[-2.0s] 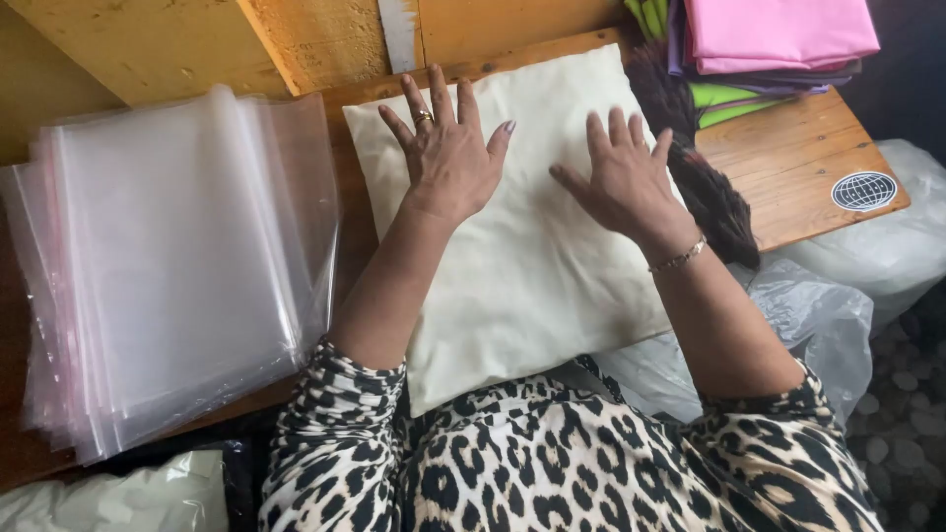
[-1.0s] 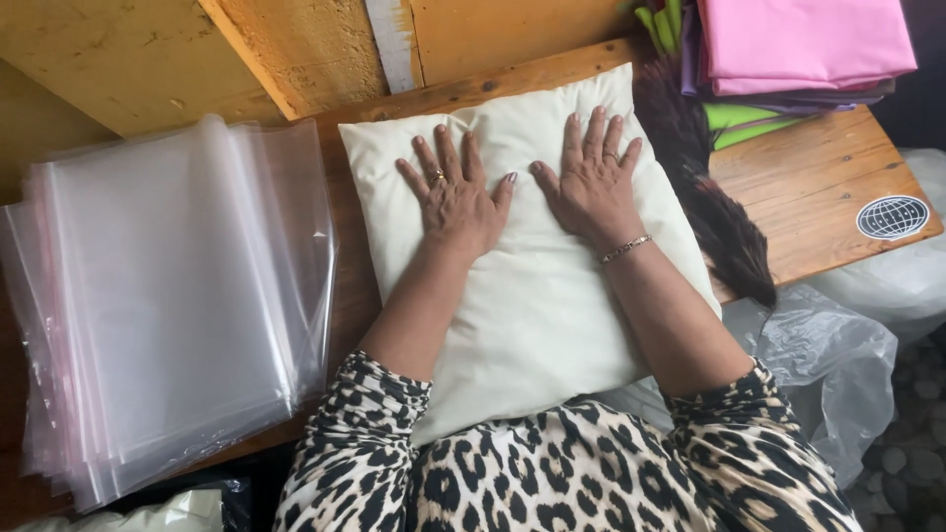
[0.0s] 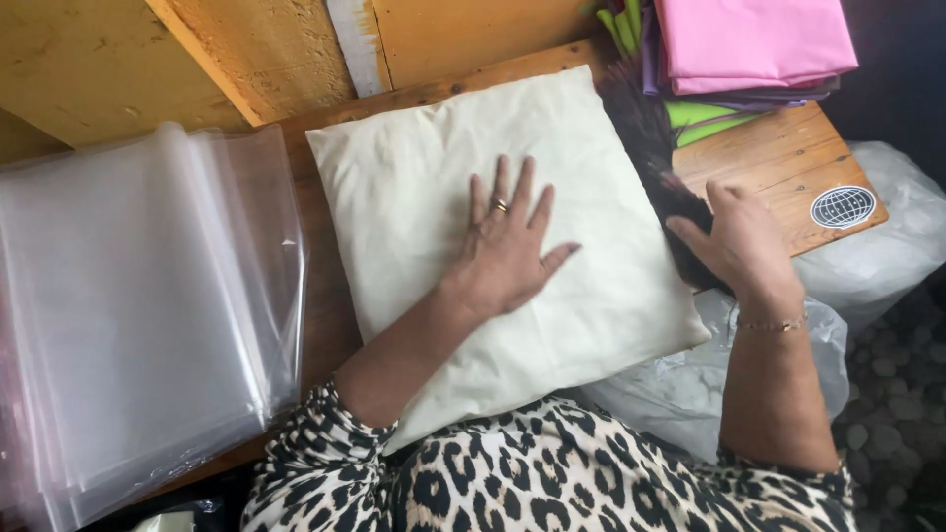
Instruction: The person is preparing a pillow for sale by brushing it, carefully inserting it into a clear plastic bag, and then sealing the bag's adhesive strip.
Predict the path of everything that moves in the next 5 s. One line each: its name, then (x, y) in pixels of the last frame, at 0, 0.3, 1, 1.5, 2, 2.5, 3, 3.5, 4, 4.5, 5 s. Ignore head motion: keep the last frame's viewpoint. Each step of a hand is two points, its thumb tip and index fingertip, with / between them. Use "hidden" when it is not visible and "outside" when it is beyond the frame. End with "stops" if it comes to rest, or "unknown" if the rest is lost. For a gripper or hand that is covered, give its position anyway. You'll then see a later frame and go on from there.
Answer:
dark feather duster: (661, 170) (674, 160) (514, 91) (451, 201) (452, 244) (636, 121) (486, 197) (641, 120) (622, 149) (472, 231) (664, 181)
left hand: (579, 243)/(552, 186) (599, 301)/(578, 239) (591, 329)/(593, 273) (591, 332)/(593, 271) (595, 317)/(595, 269) (593, 325)/(595, 272) (601, 322)/(591, 288) (586, 310)/(561, 220) (583, 313)/(546, 219) (568, 331)/(531, 223) (574, 325)/(545, 227)
right hand: (673, 222)/(710, 211) (705, 232)/(713, 211) (594, 117)/(575, 110) (539, 188)/(530, 179) (549, 248)/(539, 241) (657, 178)/(670, 182) (587, 284)/(584, 275) (662, 210)/(679, 209) (653, 243)/(666, 240) (565, 345)/(575, 338) (673, 297)/(679, 295)

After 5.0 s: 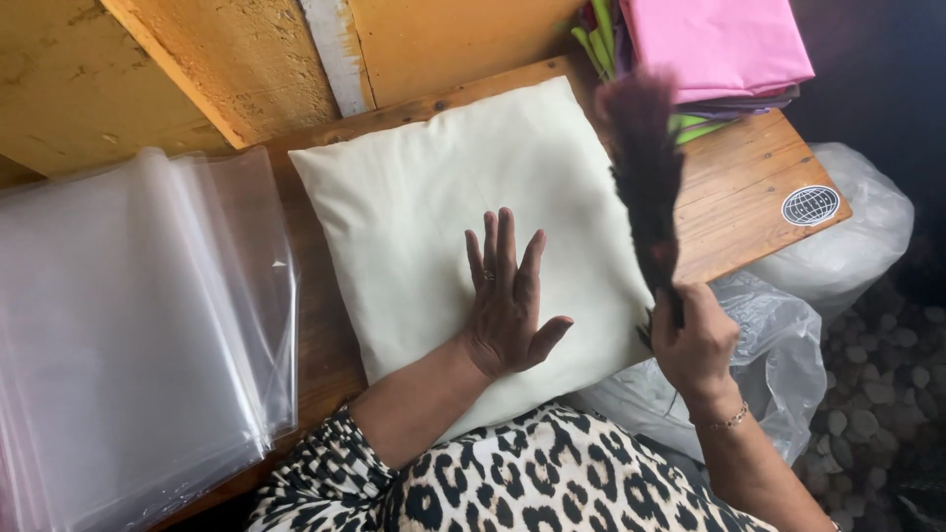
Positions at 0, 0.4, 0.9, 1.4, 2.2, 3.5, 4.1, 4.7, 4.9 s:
dark feather duster: (649, 185) (604, 133) (629, 137) (636, 159) stops
left hand: (575, 327)/(541, 233) (587, 310)/(558, 236) (587, 301)/(550, 242) (457, 221)/(418, 180) (511, 273)/(480, 218) (481, 300)/(436, 237) (339, 289)/(337, 293) (145, 364)/(94, 391) (134, 387)/(127, 373)
right hand: (664, 296)/(670, 293) (644, 225)/(647, 214) (635, 192)/(665, 160) (539, 234)/(550, 186) (543, 233)/(553, 183) stops

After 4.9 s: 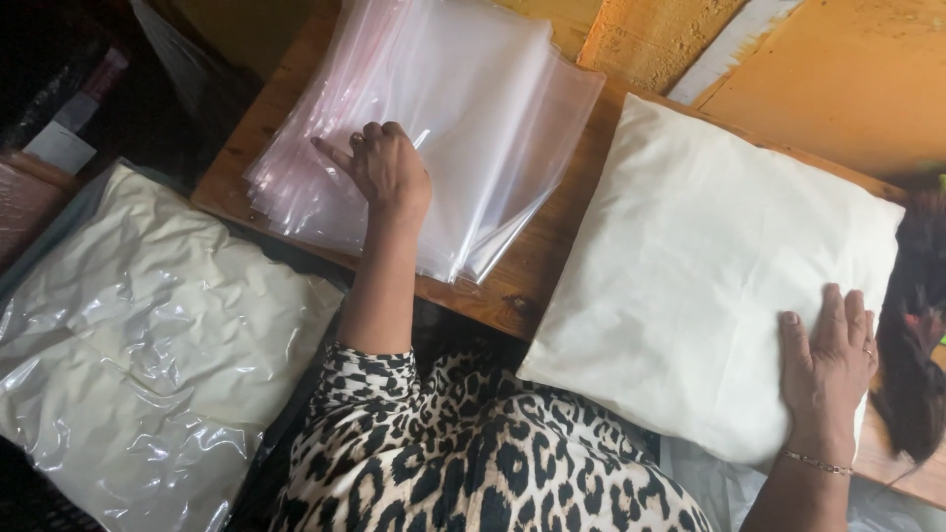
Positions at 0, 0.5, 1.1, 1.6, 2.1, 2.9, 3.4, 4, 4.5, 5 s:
clear plastic bag: (432, 133) (470, 91) (542, 155) (586, 139) (611, 154) (587, 171) (587, 167) (672, 209) (680, 227) (680, 224)
left hand: (392, 168)/(398, 155) (478, 123)/(487, 118) (636, 275)/(645, 254) (550, 187)/(562, 154) (525, 217)/(528, 205) (586, 199)/(631, 166) (555, 237)/(560, 211) (603, 222)/(585, 178) (633, 218)/(601, 171) (727, 247)/(709, 245)
right hand: (790, 316)/(833, 286) (772, 314)/(829, 270) (595, 213)/(619, 182) (659, 161)/(656, 164) (652, 203)/(638, 181) (595, 233)/(598, 232) (616, 243)/(617, 251) (741, 323)/(724, 349) (760, 352)/(740, 366) (677, 328)/(681, 354)

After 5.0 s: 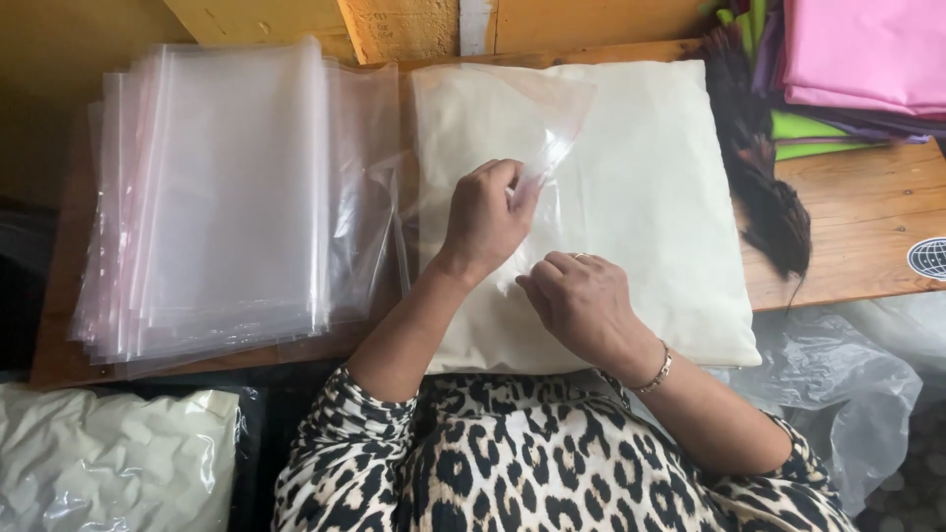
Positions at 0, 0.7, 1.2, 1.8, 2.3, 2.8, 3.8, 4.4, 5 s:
cream square pillow: (579, 219) (579, 219) (579, 219) (568, 227) (592, 253) (756, 170) (662, 263) (667, 205) (624, 195)
clear plastic bag: (480, 185) (476, 187) (483, 149) (460, 160) (450, 135) (456, 151) (435, 149) (405, 176) (415, 174)
left hand: (537, 181)/(526, 186) (563, 160)/(524, 200) (448, 153)/(442, 149) (479, 175)/(480, 196) (442, 146)/(426, 126) (485, 169)/(408, 67) (511, 153)/(498, 125) (551, 214)/(555, 163) (558, 253)/(541, 169)
right hand: (532, 275)/(549, 295) (535, 195)/(537, 202) (595, 197)/(589, 176) (550, 133)/(558, 83) (572, 338)/(563, 236) (799, 200)/(821, 166) (665, 265)/(664, 262) (662, 183)/(640, 147) (595, 137)/(604, 88)

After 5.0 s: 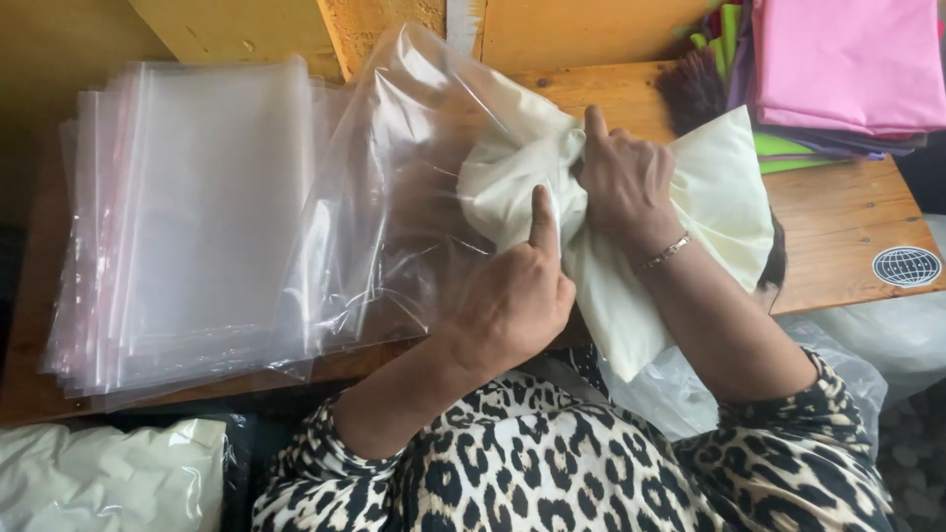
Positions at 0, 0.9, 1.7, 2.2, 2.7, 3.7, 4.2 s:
cream square pillow: (613, 214) (658, 235) (615, 252) (576, 231) (554, 252) (523, 237) (491, 201)
clear plastic bag: (414, 199) (510, 89) (534, 108) (451, 148) (430, 177) (429, 175) (411, 178)
left hand: (558, 277)/(539, 193) (653, 217)/(605, 155) (449, 197)/(435, 196) (536, 295)/(520, 278) (555, 214)/(542, 155) (572, 216)/(549, 152) (606, 228)/(587, 147)
right hand: (585, 158)/(593, 111) (669, 199)/(681, 172) (621, 207)/(640, 174) (581, 235)/(617, 111) (517, 334)/(528, 236) (617, 208)/(646, 179) (586, 256)/(583, 231)

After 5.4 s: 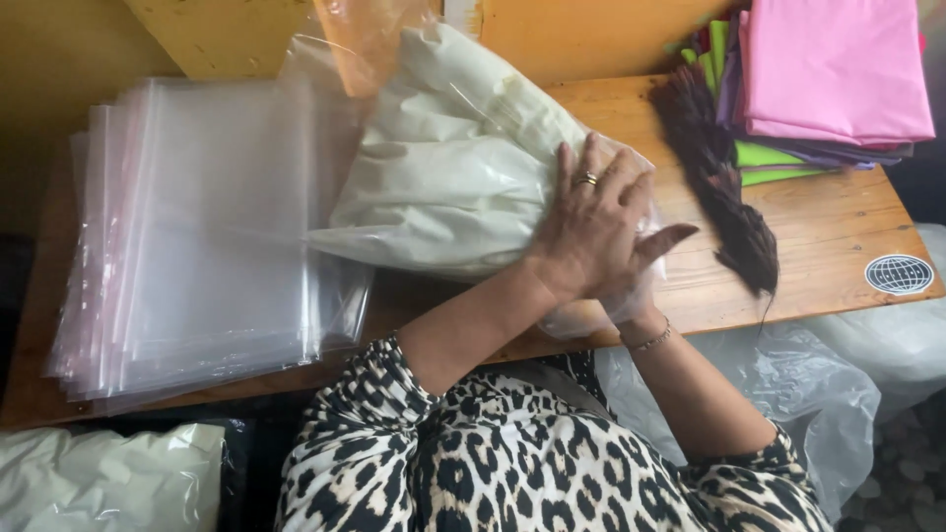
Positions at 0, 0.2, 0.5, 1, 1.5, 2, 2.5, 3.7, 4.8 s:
cream square pillow: (473, 170) (478, 187) (489, 217) (401, 160) (494, 211) (521, 244) (542, 228) (495, 199) (487, 223)
clear plastic bag: (458, 170) (478, 187) (503, 217) (438, 181) (544, 222) (550, 244) (556, 229) (509, 202) (501, 229)
left hand: (691, 236)/(651, 169) (723, 284)/(698, 211) (617, 208)/(596, 142) (614, 205)/(582, 151) (649, 230)/(658, 170) (592, 195)/(577, 137) (583, 169)/(563, 127) (519, 162)/(493, 124) (518, 172)/(504, 145)
right hand: (577, 316)/(608, 234) (577, 332)/(611, 241) (564, 343)/(599, 242) (553, 292)/(577, 226) (644, 275)/(684, 191) (575, 238)/(598, 182) (610, 201)/(639, 151) (569, 270)/(547, 235) (481, 352)/(445, 334)

